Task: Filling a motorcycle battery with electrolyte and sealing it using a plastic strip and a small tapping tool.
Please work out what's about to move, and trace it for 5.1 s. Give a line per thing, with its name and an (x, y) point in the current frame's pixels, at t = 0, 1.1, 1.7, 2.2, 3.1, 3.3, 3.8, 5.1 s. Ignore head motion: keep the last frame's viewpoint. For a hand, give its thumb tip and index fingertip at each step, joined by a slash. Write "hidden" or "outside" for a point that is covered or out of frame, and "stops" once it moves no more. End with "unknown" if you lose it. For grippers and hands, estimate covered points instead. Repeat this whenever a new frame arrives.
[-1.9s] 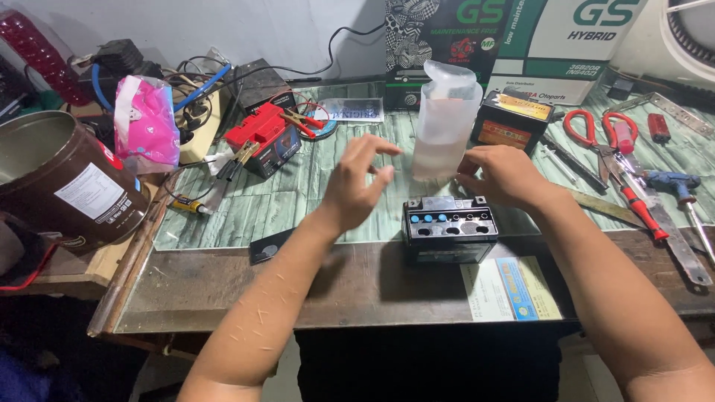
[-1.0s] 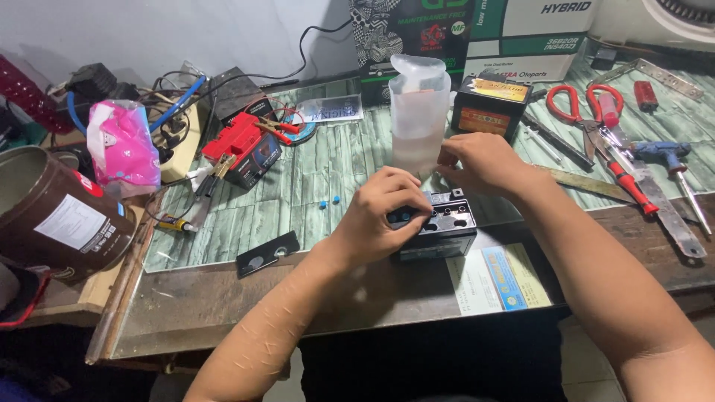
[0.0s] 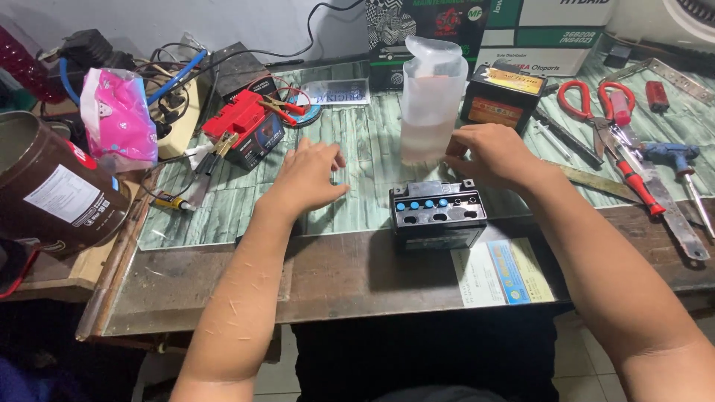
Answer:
small blue cell cap: (333, 181) hidden (464, 163) (452, 196) (453, 197) (453, 197) hidden hidden
left hand: (347, 187)/(340, 172) (445, 156)/(443, 141) (321, 205)/(314, 178) (330, 182)/(329, 184) (307, 156)/(308, 150) (316, 152)/(318, 148) (454, 185)/(457, 186) (474, 211)/(466, 199)
right hand: (449, 164)/(454, 157) (444, 147)/(442, 144) (477, 166)/(469, 159) (453, 199)/(457, 194) (459, 204)/(463, 210) (463, 207)/(456, 207) (464, 123)/(475, 126) (470, 122)/(478, 128)

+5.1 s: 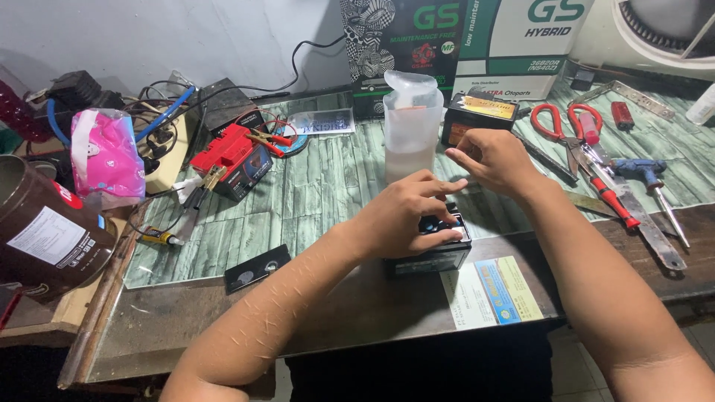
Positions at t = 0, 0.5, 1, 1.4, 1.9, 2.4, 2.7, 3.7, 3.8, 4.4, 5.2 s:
black motorcycle battery: (428, 243) (428, 243) (428, 243) (428, 243) (428, 243) (428, 241) (396, 228) (387, 228) stops
black plastic sealing strip: (257, 269) (257, 269) (257, 269) (257, 269) (257, 269) (257, 269) (257, 269) (303, 186) (323, 174) (378, 223) (379, 222)
left hand: (461, 234)/(452, 222) (455, 224)/(456, 217) (457, 212)/(448, 217) (454, 216)/(450, 222) (450, 255)/(454, 219) (446, 255)/(453, 219) (417, 247)/(418, 193) (327, 182)/(312, 166) (357, 177)/(341, 157) (360, 231)/(364, 222) (366, 243)/(363, 215)
right hand: (451, 147)/(459, 152) (450, 149)/(459, 154) (451, 150)/(459, 154) (451, 150)/(458, 153) (452, 147)/(459, 151) (494, 113)/(508, 113) (488, 122)/(511, 99) (486, 119)/(490, 119) (474, 129)/(477, 124) (401, 232)/(388, 230) (406, 232)/(399, 217)

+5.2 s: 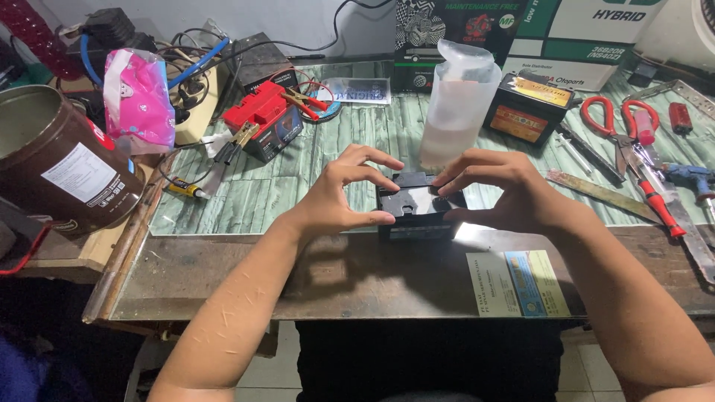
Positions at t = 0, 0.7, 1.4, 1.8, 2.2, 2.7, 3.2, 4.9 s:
black plastic sealing strip: (420, 201) (424, 183) (418, 196) (420, 198) (419, 199) (432, 198) (423, 202) (423, 202)
blue T-handle wrench: (702, 185) (702, 185) (702, 185) (702, 185) (702, 185) (702, 185) (702, 185) outside
left hand: (398, 222)/(398, 192) (394, 178)/(391, 186) (398, 202)/(399, 170) (393, 201)/(406, 174) (395, 231)/(369, 131) (419, 234)/(427, 198) (411, 245)/(410, 159) (390, 198)/(421, 192)
right hand: (441, 216)/(437, 199) (456, 169)/(447, 177) (449, 211)/(445, 202) (451, 213)/(440, 206) (469, 188)/(480, 108) (530, 193)/(510, 151) (489, 152)/(524, 171) outside

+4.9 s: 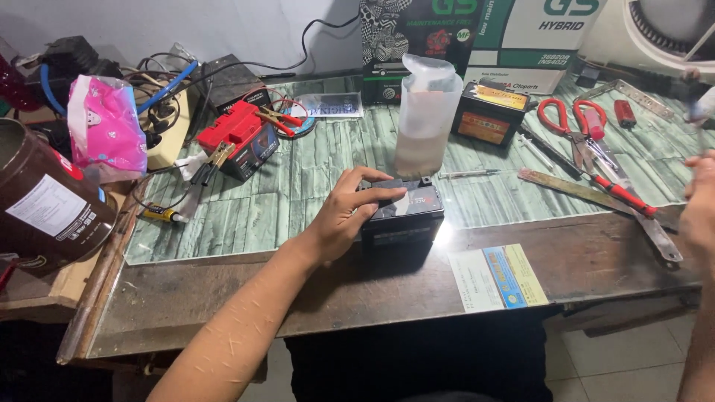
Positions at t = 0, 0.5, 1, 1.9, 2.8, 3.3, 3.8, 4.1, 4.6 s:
black plastic sealing strip: (403, 202) (403, 202) (403, 202) (403, 202) (403, 202) (403, 202) (403, 202) (403, 202) (382, 192)
blue T-handle wrench: (695, 109) (478, 172) (493, 167) (470, 176) (465, 192) (476, 169) (406, 162) (401, 167) (413, 146)
left hand: (373, 202)/(402, 195) (379, 203)/(393, 174) (379, 203)/(392, 174) (434, 257)/(431, 203) (406, 256)/(406, 210) (377, 235)/(371, 212) (382, 244)/(348, 192) (387, 245)/(357, 197) (379, 223)/(376, 202)
right hand: (709, 158)/(688, 165) (536, 212)/(530, 201) (556, 208)/(542, 202) (531, 207)/(523, 204) (528, 224)/(522, 216) (531, 213)/(524, 205) (464, 200)/(458, 198) (460, 205)/(453, 199) (445, 173)/(459, 190)

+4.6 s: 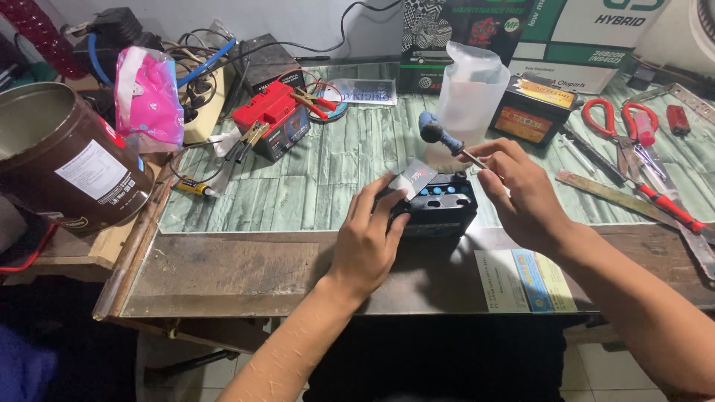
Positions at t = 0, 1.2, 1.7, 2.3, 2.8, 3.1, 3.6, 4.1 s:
black plastic sealing strip: (410, 183) (425, 191) (431, 197) (434, 195) (439, 188) (424, 195) (444, 193) (409, 187)
blue T-handle wrench: (447, 138) (475, 156) (469, 158) (457, 160) (482, 175) (482, 150) (486, 131) (469, 146)
left hand: (406, 213)/(404, 193) (461, 230)/(458, 191) (444, 240)/(444, 207) (434, 231)/(442, 202) (424, 213)/(422, 194) (426, 208)/(447, 198) (493, 230)/(486, 196) (434, 217)/(439, 201)
right hand: (478, 168)/(490, 187) (457, 213)/(505, 210) (459, 203)/(497, 206) (464, 204)/(492, 212) (475, 184)/(513, 203) (483, 184)/(505, 195) (473, 184)/(507, 201) (461, 200)/(502, 200)

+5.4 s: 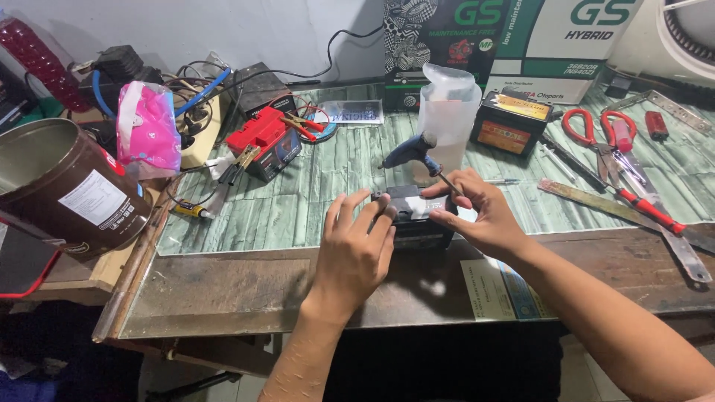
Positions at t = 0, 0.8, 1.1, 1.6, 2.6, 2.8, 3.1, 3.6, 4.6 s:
blue T-handle wrench: (428, 162) (484, 170) (523, 174) (534, 168) (498, 169) (474, 192) (475, 195) (504, 164) (420, 190)
left hand: (392, 228)/(394, 211) (430, 255)/(417, 204) (430, 254)/(420, 197) (430, 252)/(423, 196) (416, 244)/(420, 198) (430, 253)/(421, 198) (424, 246)/(416, 199) (388, 226)/(372, 202) (451, 255)/(447, 200)
right hand: (429, 212)/(450, 219) (527, 197)/(542, 228) (573, 206)/(579, 244) (554, 216)/(542, 220) (547, 213)/(538, 212) (526, 222)/(523, 223) (525, 227)/(521, 226) (543, 207)/(534, 207) (473, 216)/(479, 218)

